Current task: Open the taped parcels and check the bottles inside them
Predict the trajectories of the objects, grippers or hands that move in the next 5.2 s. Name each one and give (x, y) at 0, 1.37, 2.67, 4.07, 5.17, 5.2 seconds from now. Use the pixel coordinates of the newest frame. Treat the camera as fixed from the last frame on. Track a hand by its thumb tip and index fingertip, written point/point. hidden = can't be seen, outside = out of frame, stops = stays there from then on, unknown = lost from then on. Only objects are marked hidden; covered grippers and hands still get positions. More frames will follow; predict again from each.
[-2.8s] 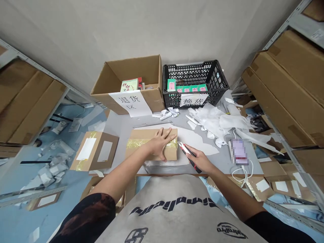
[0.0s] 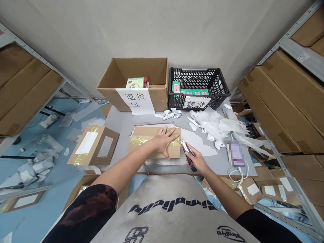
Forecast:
red and black utility knife: (188, 156) (198, 157) (152, 141) (150, 140) (172, 141) (174, 141)
right hand: (186, 152)/(186, 143) (197, 154)/(197, 149) (155, 143)/(155, 140) (154, 141)/(154, 139) (178, 141)/(177, 141) (179, 141)/(178, 141)

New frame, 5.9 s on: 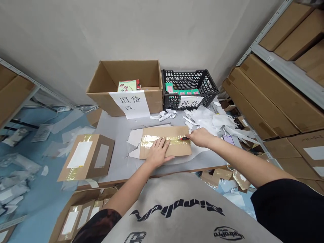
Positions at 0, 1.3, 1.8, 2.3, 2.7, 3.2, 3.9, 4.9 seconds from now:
taped cardboard parcel: (166, 142) (167, 142) (167, 142) (166, 143) (167, 143) (173, 139) (165, 141) (169, 143)
red and black utility knife: (186, 138) (221, 131) (259, 123) (224, 137) hidden hidden (220, 116) (204, 120)
left hand: (175, 156)/(171, 141) (175, 157)/(172, 141) (177, 157)/(172, 140) (175, 159)/(172, 141) (175, 158)/(175, 142) (160, 146)/(173, 140) (162, 141)/(166, 126) (174, 150)/(172, 131)
right hand: (194, 138)/(190, 138) (205, 139)/(201, 138) (206, 138)/(202, 136) (190, 140)/(192, 135) (190, 136)/(193, 132) (187, 133)/(190, 127) (195, 143)/(191, 137) (205, 136)/(203, 129)

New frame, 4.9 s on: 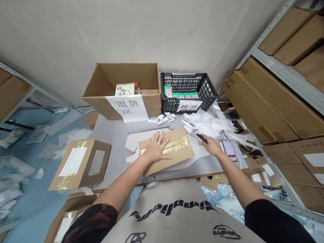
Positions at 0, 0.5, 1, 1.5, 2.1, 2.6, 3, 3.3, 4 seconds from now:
taped cardboard parcel: (166, 151) (166, 151) (163, 137) (164, 141) (166, 140) (170, 147) (167, 144) (165, 146) (168, 145)
red and black utility knife: (202, 138) (190, 159) (190, 159) (190, 159) hidden hidden hidden hidden (199, 147)
left hand: (172, 159)/(170, 138) (140, 149)/(135, 144) (148, 153)/(141, 141) (146, 149)/(147, 146) (153, 154)/(149, 144) unknown
right hand: (204, 143)/(201, 136) (193, 141)/(191, 139) (190, 140)/(186, 140) (187, 145)/(186, 147) (188, 147)/(185, 143) (191, 149)/(186, 147) (191, 137)/(184, 139) (181, 142)/(185, 131) (196, 154)/(196, 149)

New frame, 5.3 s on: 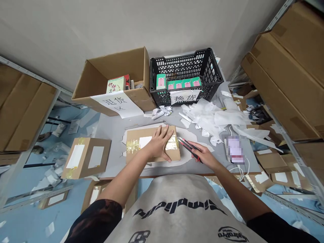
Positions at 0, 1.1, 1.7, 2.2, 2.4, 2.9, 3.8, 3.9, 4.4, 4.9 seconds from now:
red and black utility knife: (190, 148) (188, 149) (194, 162) (193, 157) (193, 155) (193, 151) (187, 159) (186, 159) (192, 150) (187, 155)
right hand: (191, 149)/(187, 141) (192, 151)/(186, 143) (195, 163)/(192, 155) (196, 161)/(188, 152) (195, 158)/(188, 150) (195, 153)/(188, 147) (188, 162)/(186, 151) (187, 163)/(186, 152) (195, 153)/(188, 147) (189, 157)/(188, 146)

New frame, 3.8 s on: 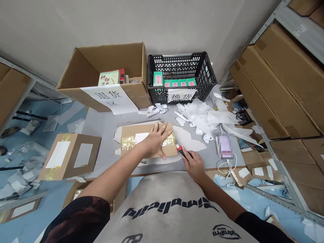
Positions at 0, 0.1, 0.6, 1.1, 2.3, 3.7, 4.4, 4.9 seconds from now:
red and black utility knife: (184, 154) (184, 153) (189, 145) (184, 150) (190, 148) (216, 117) (190, 147) (187, 146)
right hand: (185, 158)/(183, 147) (184, 158)/(183, 147) (191, 149)/(185, 142) (185, 152)/(184, 142) (191, 151)/(185, 143) (209, 125)/(211, 115) (192, 150)/(186, 142) (188, 150)/(184, 141)

